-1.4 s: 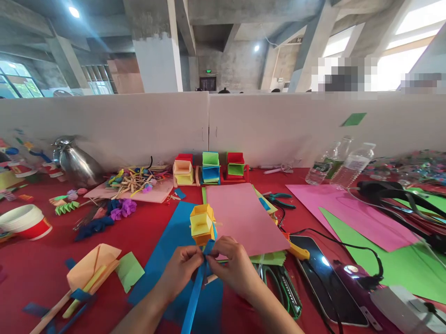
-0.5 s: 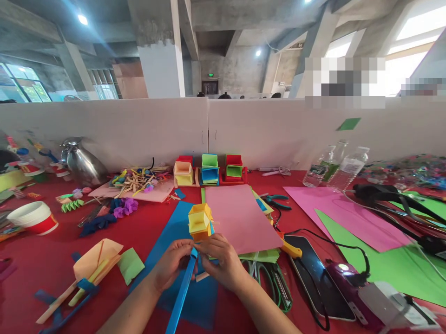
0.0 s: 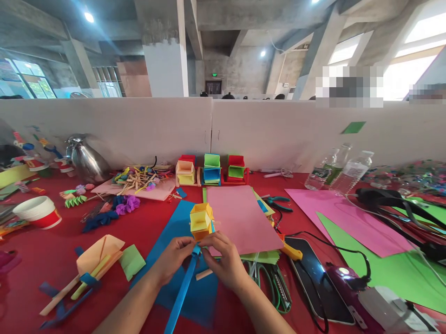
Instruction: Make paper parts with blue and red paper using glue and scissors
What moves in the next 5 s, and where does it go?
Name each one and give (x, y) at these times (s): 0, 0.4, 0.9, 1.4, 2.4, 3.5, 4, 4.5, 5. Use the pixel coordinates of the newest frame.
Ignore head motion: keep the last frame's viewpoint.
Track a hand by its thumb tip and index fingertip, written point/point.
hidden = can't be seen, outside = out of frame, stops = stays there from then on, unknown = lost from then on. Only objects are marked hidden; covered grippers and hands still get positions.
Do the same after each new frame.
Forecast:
folded blue paper strip: (185, 286) (185, 284) (190, 287) (183, 275) (186, 260) (208, 239) (205, 252) (200, 255) (198, 253)
left hand: (200, 242)/(195, 255) (199, 240)/(193, 253) (202, 243)/(197, 259) (196, 235)/(198, 243) (187, 231)/(186, 231) (193, 240)/(199, 234) (192, 240)/(196, 255) (186, 233)/(188, 246) (182, 231)/(186, 244)
right hand: (204, 251)/(197, 247) (204, 251)/(195, 251) (201, 248)/(205, 254) (205, 251)/(199, 239) (192, 273)/(183, 268) (213, 243)/(211, 244) (217, 239)/(215, 246) (215, 248)/(213, 251) (214, 255)/(212, 260)

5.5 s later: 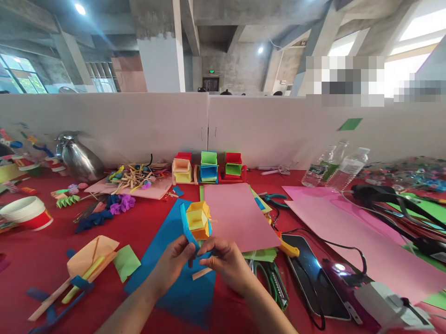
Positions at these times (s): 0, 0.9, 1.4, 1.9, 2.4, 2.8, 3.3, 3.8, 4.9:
folded blue paper strip: (189, 234) (194, 240) (192, 238) (200, 240) (199, 249) (200, 252) (199, 252) (199, 251) (197, 246)
left hand: (195, 244)/(198, 250) (198, 248)/(194, 264) (199, 250)/(198, 263) (177, 231)/(188, 226) (187, 240)/(186, 252) (189, 241)/(188, 257) (187, 247)/(195, 254) (192, 250)/(194, 253) (191, 245)/(198, 235)
right hand: (201, 259)/(202, 256) (202, 251)/(202, 261) (201, 251)/(203, 253) (206, 255)/(209, 250) (210, 254)/(210, 254) (211, 253)/(208, 263) (206, 250)/(213, 258) (207, 248)/(209, 252) (203, 245)/(208, 256)

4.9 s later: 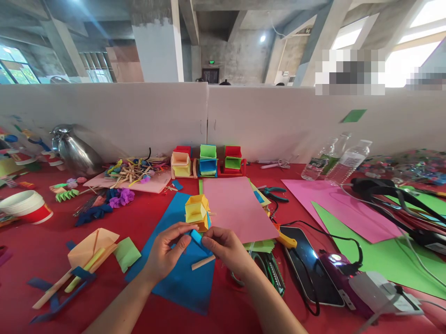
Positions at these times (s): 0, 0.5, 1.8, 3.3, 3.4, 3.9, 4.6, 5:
folded blue paper strip: (197, 238) (193, 238) (179, 254) (178, 261) (178, 262) (177, 253) (185, 260) (181, 284)
folded peach paper strip: (203, 263) (203, 263) (201, 261) hidden hidden hidden hidden (226, 285)
left hand: (190, 236)/(198, 227) (182, 235)/(191, 226) (175, 247)/(184, 241) (176, 249)/(177, 250) (173, 245)/(176, 252) (178, 266)/(179, 273) (184, 271)/(183, 277) (182, 269)/(177, 273)
right hand: (202, 237)/(207, 247) (201, 240)/(201, 238) (213, 255)/(206, 253) (182, 250)/(176, 250) (181, 250)/(177, 251) (185, 276)/(179, 273) (195, 284)/(185, 284) (186, 273)/(180, 277)

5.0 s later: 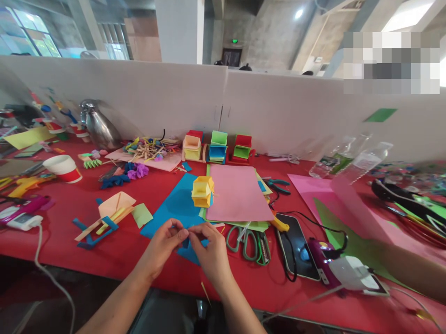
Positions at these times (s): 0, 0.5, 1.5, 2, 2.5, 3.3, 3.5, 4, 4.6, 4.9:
left hand: (188, 228)/(184, 232) (184, 223)/(184, 226) (189, 224)/(191, 225) (188, 224)/(190, 226) (188, 226)/(190, 227) stops
right hand: (191, 232)/(186, 234) (200, 227)/(192, 223) (200, 228)/(191, 225) (193, 253)/(181, 246) (188, 259)/(183, 249) (193, 251)/(185, 241) stops

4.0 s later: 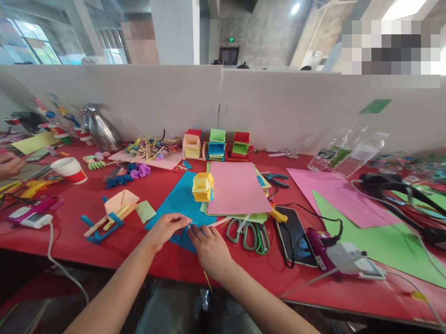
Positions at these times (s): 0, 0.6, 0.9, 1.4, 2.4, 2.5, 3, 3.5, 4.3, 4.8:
folded blue paper strip: (185, 234) (186, 234) (187, 236) (186, 238) (194, 234) (198, 223) (212, 201) (212, 203) (207, 204) (183, 222)
left hand: (189, 219)/(191, 222) (191, 220)/(192, 223) (191, 220)/(193, 223) (191, 222)/(192, 225) (189, 214)/(192, 219) (191, 204)/(194, 209) (205, 183)/(209, 191) (203, 187)/(207, 193) (202, 186)/(206, 193) (186, 214)/(187, 213)
right hand: (196, 242)/(188, 230) (193, 243)/(186, 230) (196, 244)/(186, 232) (190, 255)/(184, 240) (212, 231)/(209, 223) (213, 228)/(211, 217) (208, 215)/(206, 214) (207, 213)/(205, 215) (218, 210)/(214, 206) (229, 234)/(228, 241)

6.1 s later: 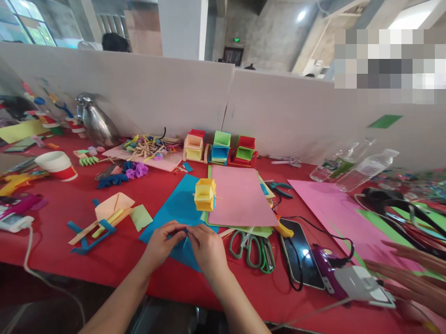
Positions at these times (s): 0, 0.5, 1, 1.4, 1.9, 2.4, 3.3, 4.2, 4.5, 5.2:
folded blue paper strip: (184, 239) (185, 240) (189, 241) (194, 234) (202, 236) (205, 237) (204, 233) (204, 234) (203, 233) (199, 240)
left hand: (186, 232)/(189, 230) (187, 234)/(191, 226) (189, 235)/(193, 229) (191, 242)/(191, 220) (201, 250)/(194, 218) (202, 255)/(194, 218) (192, 247)/(196, 237) (192, 246)/(195, 242) (191, 246)/(191, 237) (199, 252)/(195, 216)
right hand: (190, 232)/(182, 231) (191, 231)/(183, 228) (192, 232)/(187, 232) (204, 231)/(199, 233) (223, 235)/(220, 234) (227, 237)/(224, 236) (221, 240)/(217, 237) (221, 240)/(217, 238) (219, 241)/(215, 237) (220, 240)/(217, 241)

